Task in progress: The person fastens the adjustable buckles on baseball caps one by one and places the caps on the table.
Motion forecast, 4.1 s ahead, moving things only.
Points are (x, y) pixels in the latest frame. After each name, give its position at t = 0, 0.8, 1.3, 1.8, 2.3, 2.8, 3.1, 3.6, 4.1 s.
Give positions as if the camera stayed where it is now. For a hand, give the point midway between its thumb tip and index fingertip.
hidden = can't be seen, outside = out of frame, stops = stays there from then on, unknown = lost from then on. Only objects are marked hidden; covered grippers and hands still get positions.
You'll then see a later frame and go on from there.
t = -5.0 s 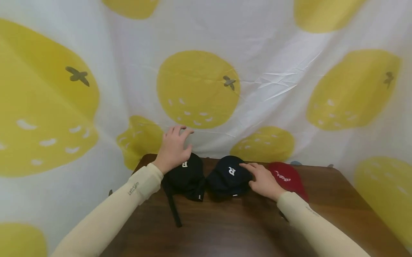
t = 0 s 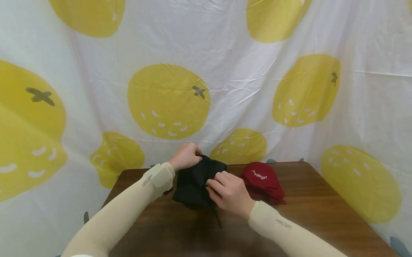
black baseball cap: (196, 182) (206, 189) (204, 179) (204, 179) (206, 182) (207, 184) (206, 187) (206, 196) (209, 212)
left hand: (203, 158) (214, 154) (222, 185) (216, 192) (217, 188) (212, 170) (208, 163) (205, 159) (208, 159)
right hand: (209, 182) (219, 159) (221, 153) (221, 152) (222, 153) (222, 153) (221, 154) (219, 158) (217, 164)

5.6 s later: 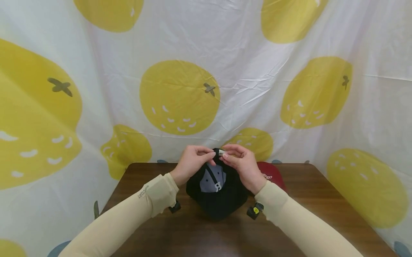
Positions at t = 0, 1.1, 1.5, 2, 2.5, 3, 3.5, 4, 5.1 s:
black baseball cap: (216, 189) (219, 209) (218, 211) (218, 209) (218, 204) (217, 207) (217, 208) (222, 214) (216, 211)
left hand: (217, 153) (217, 163) (215, 165) (215, 164) (216, 160) (216, 162) (216, 162) (221, 168) (218, 166)
right hand: (225, 149) (221, 160) (220, 164) (219, 162) (220, 156) (219, 157) (220, 157) (219, 157) (218, 160)

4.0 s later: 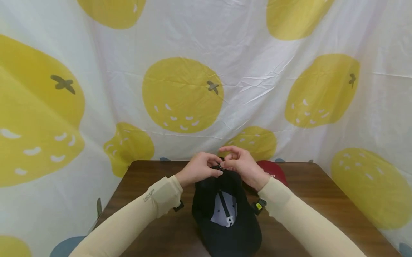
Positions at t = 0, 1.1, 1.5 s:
black baseball cap: (225, 213) (219, 210) (217, 209)

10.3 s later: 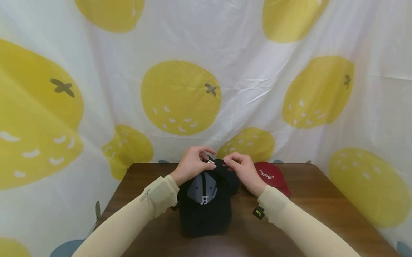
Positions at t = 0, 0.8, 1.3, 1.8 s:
black baseball cap: (205, 198) (204, 182) (207, 177) (205, 177)
left hand: (218, 158) (219, 154) (209, 143) (203, 150)
right hand: (225, 158) (221, 172) stops

